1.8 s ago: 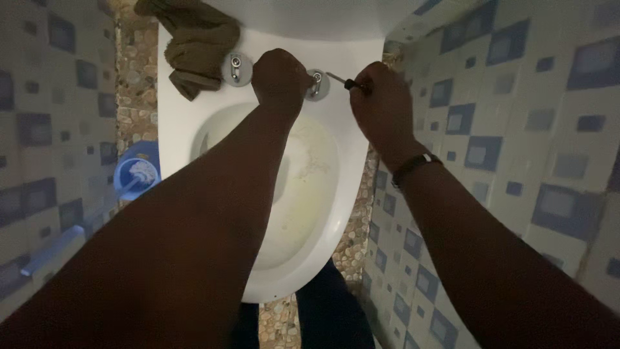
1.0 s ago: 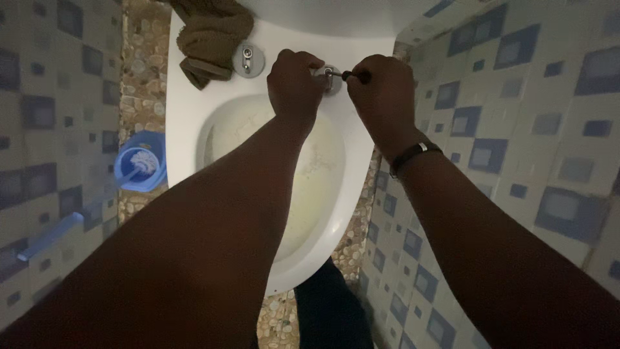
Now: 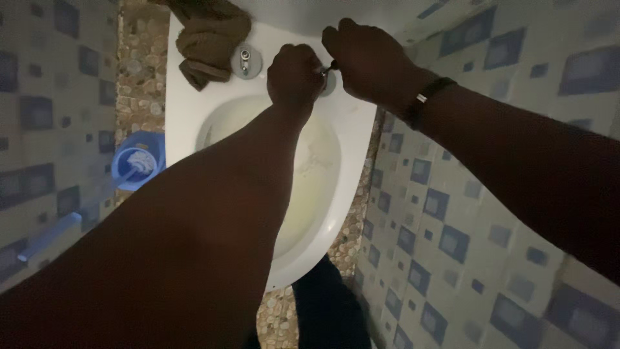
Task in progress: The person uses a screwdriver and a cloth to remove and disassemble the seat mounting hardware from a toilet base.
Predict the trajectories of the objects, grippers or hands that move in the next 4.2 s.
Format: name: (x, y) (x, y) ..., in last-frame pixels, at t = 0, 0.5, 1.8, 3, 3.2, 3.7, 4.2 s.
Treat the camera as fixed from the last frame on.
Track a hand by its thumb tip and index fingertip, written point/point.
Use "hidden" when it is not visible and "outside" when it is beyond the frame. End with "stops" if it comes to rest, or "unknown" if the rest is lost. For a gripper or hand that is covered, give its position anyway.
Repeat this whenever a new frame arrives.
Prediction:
left hand: (320, 71)/(313, 66) (320, 71)/(313, 68) (317, 66)/(313, 65) (317, 82)/(314, 67) (319, 80)/(313, 68) (318, 76)/(313, 65) (340, 71)/(327, 66)
right hand: (347, 66)/(340, 45) (331, 58)/(347, 49) (348, 67)/(359, 64) (347, 73)/(360, 74) (355, 79)/(355, 78) (342, 70)/(355, 71) (354, 69)/(349, 75)

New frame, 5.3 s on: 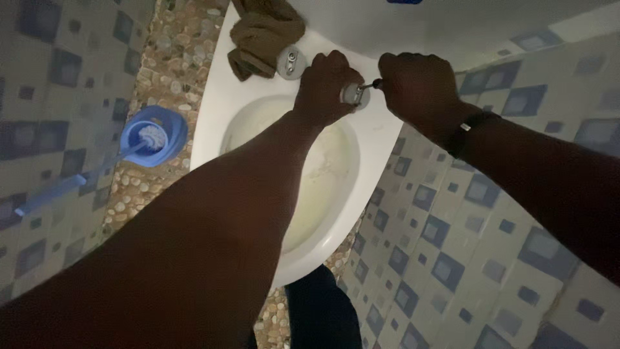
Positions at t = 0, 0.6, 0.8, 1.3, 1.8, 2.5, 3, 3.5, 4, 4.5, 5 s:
left hand: (354, 110)/(358, 83) (352, 108)/(357, 83) (353, 106)/(357, 82) (353, 108)/(356, 84) (352, 110)/(357, 85) (360, 106)/(358, 84) (341, 106)/(352, 73) (233, 121)/(189, 76) unknown
right hand: (382, 86)/(390, 79) (380, 84)/(392, 75) (383, 89)/(386, 72) (377, 83)/(391, 79) (387, 85)/(393, 74) (391, 91)/(396, 90) (372, 84)/(373, 90) (381, 94)/(393, 89) (376, 98)/(389, 100) (376, 99)/(381, 107) (378, 93)/(390, 98)

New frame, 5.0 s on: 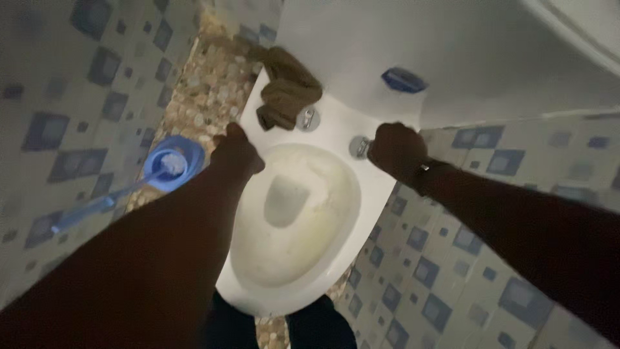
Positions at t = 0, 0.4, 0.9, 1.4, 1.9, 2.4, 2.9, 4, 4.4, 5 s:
black-handled screwdriver: (371, 144) (373, 148) (374, 146) (376, 144) (381, 145) (379, 147) (384, 146) (382, 150) (381, 155) (380, 145)
right hand: (380, 148)/(389, 153) (369, 156)/(382, 156) (373, 143)/(392, 152) (377, 143)/(391, 144) (383, 147)/(394, 144) (381, 152)/(397, 144) (391, 147)/(399, 141) (390, 151)/(395, 148) (385, 161)/(398, 161) (381, 135)/(393, 147)

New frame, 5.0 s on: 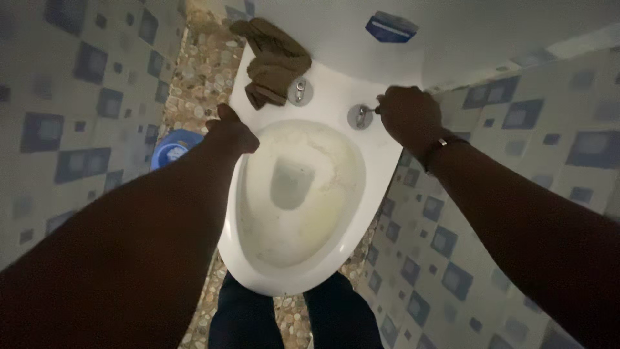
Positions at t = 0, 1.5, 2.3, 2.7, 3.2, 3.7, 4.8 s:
black-handled screwdriver: (377, 111) (383, 229) (409, 233) (465, 304) (421, 339) outside outside
brown cloth: (275, 63) (310, 71) (295, 250) outside outside outside outside
left hand: (253, 133)/(237, 128) (331, 120)/(327, 117) (302, 263)/(289, 260) outside outside outside outside
right hand: (376, 99)/(391, 111) (387, 236)/(390, 242) (408, 247)/(411, 245) (461, 316)/(462, 309) outside/(421, 347) outside outside

